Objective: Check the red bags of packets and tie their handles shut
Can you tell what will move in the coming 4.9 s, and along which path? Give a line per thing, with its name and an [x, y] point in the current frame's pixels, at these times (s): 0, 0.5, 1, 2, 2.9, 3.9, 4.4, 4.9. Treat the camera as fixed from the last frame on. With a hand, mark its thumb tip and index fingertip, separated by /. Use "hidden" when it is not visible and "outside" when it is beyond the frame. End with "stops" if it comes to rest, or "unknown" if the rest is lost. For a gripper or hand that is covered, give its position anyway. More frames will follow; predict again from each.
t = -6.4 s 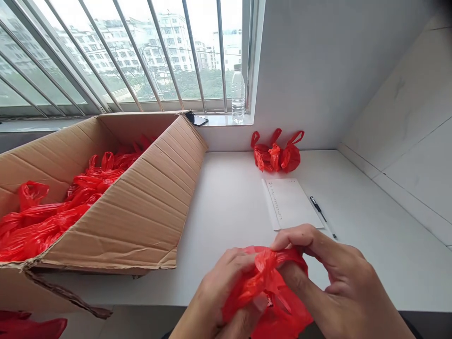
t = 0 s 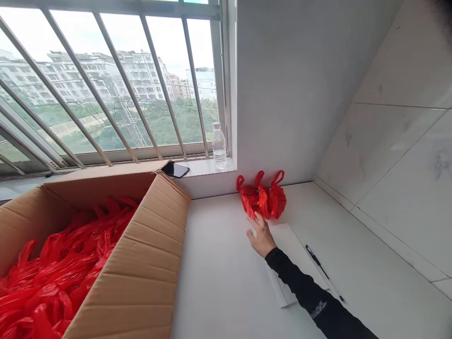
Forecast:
red plastic bag of packets: [249, 201] [251, 201] [223, 285] [252, 322] [255, 306] [256, 317] [243, 326] [255, 332]
right hand: [250, 230]/[247, 218] [245, 223]/[243, 216] outside/[231, 307] [268, 302]/[266, 294] [302, 285]/[301, 288] [314, 312]/[312, 309] outside/[361, 324] [263, 329]/[256, 330]

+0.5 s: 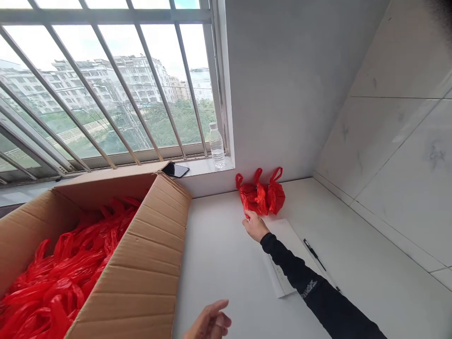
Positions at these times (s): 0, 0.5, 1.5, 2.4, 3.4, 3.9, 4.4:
red plastic bag of packets: [248, 198] [216, 274] [246, 309] [247, 293] [246, 302] [234, 309] [248, 317]
right hand: [242, 219]/[240, 212] [232, 328]/[224, 294] [261, 291]/[261, 285] [292, 274]/[292, 278] [300, 297]/[299, 294] [322, 321]/[336, 303] [257, 316]/[251, 317]

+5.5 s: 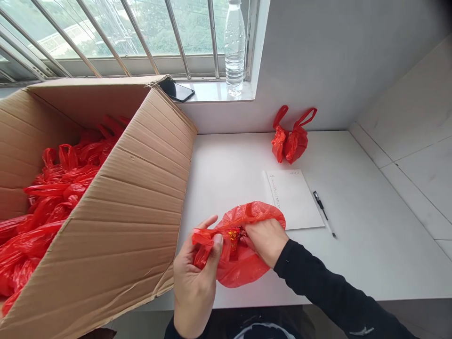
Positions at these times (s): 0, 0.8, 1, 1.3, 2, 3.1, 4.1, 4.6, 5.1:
red plastic bag of packets: [240, 247] [239, 246] [238, 243] [240, 244] [241, 243] [244, 242] [251, 243] [246, 252] [259, 288]
left hand: [221, 238]/[212, 220] [217, 236]/[209, 218] [215, 236]/[209, 219] [215, 235]/[208, 218] [216, 235]/[213, 221] [225, 240]/[220, 222] [226, 265]/[221, 232] [179, 251]/[207, 268] [284, 289]/[285, 299]
right hand: [250, 233]/[246, 235] [250, 224]/[250, 227] [249, 216]/[251, 218] [252, 231]/[257, 239] [247, 224]/[252, 233] [261, 239]/[248, 224] [294, 215]/[288, 192] [298, 233]/[303, 233] [281, 289]/[255, 299]

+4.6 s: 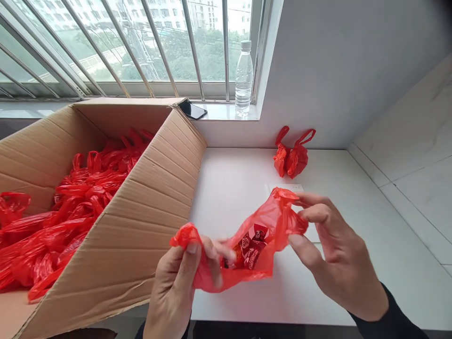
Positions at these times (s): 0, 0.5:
red plastic bag of packets: [251, 247] [261, 273]
left hand: [197, 241]/[217, 260] [282, 277]/[283, 288]
right hand: [295, 235]/[299, 233] [279, 274]/[258, 275]

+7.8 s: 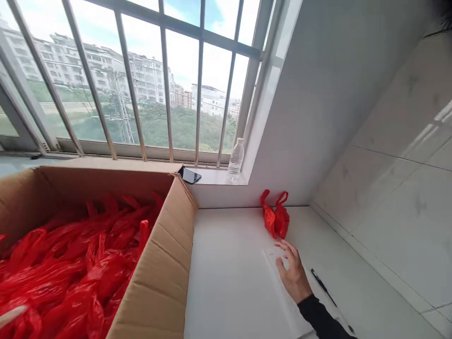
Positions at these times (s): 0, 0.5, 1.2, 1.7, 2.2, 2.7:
red plastic bag of packets: [270, 219] [273, 213] outside outside outside outside
right hand: [278, 258]/[273, 248] [266, 230]/[266, 222] outside outside outside outside

